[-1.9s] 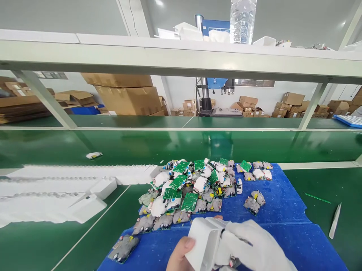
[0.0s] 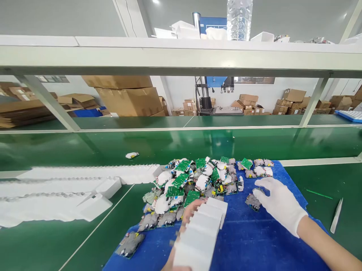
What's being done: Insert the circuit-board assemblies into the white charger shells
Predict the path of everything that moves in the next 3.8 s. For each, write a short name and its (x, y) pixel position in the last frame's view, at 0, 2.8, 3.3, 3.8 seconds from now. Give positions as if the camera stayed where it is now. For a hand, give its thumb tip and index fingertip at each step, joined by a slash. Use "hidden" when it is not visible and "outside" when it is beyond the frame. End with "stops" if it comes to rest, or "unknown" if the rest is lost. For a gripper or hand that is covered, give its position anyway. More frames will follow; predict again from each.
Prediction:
bunch of white charger shells: (201, 235) (215, 239) (215, 238) (212, 240)
grey-coated circuit board: (260, 192) hidden hidden (216, 263)
left hand: (183, 265)/(197, 202) (200, 241)/(225, 208) (200, 242)/(226, 209) (200, 236)/(222, 210)

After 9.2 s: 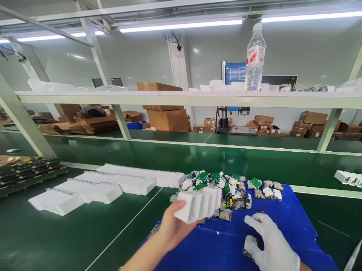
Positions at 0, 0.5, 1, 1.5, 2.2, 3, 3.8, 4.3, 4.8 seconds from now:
bunch of white charger shells: (198, 205) (225, 221) (224, 227) (224, 229) (224, 226) (224, 229) (223, 230) (224, 228) (225, 226)
pale grey-coated circuit board: (249, 248) (251, 244) (254, 229) (250, 232) (251, 228) (249, 232) (250, 234) (251, 232) (247, 227)
left hand: (186, 197)/(203, 193) (208, 211)/(225, 211) (206, 213)/(226, 214) (209, 221)/(225, 219) (209, 213)/(234, 215) (209, 215)/(231, 215) (205, 220)/(229, 216) (208, 218)/(229, 215) (212, 212)/(231, 214)
right hand: (255, 244)/(243, 221) (251, 262)/(246, 226) (260, 234)/(253, 225) (257, 238)/(254, 229) (258, 238)/(258, 225) (257, 244)/(252, 232) (256, 250)/(254, 231) (250, 240)/(248, 235) (250, 236)/(247, 225)

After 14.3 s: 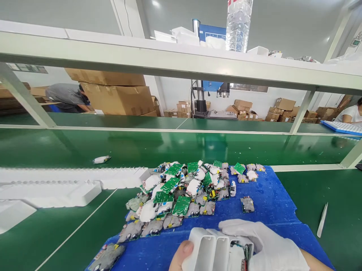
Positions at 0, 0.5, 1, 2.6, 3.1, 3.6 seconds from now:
bunch of white charger shells: hidden hidden (212, 236) hidden (204, 229) (205, 231)
pale grey-coated circuit board: hidden hidden (237, 243) hidden (226, 223) (228, 227)
white-coated circuit board: (239, 256) (233, 252) (226, 240) hidden (218, 226) (219, 229)
grey-coated circuit board: (247, 204) (247, 204) (247, 204) (247, 204) (248, 213) (252, 214)
right hand: outside/(221, 237) (231, 255)/(224, 252) (229, 260)/(222, 230) unknown

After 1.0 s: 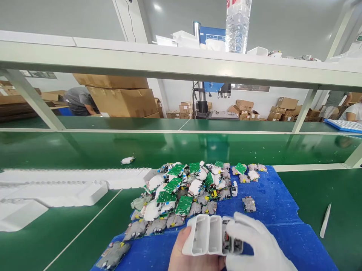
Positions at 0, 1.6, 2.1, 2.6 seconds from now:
bunch of white charger shells: (213, 236) hidden (205, 228) (207, 230)
pale grey-coated circuit board: (238, 242) hidden (228, 223) (229, 226)
white-coated circuit board: (227, 239) hidden (219, 225) (221, 228)
grey-coated circuit board: (249, 204) (249, 204) (249, 213) (253, 214)

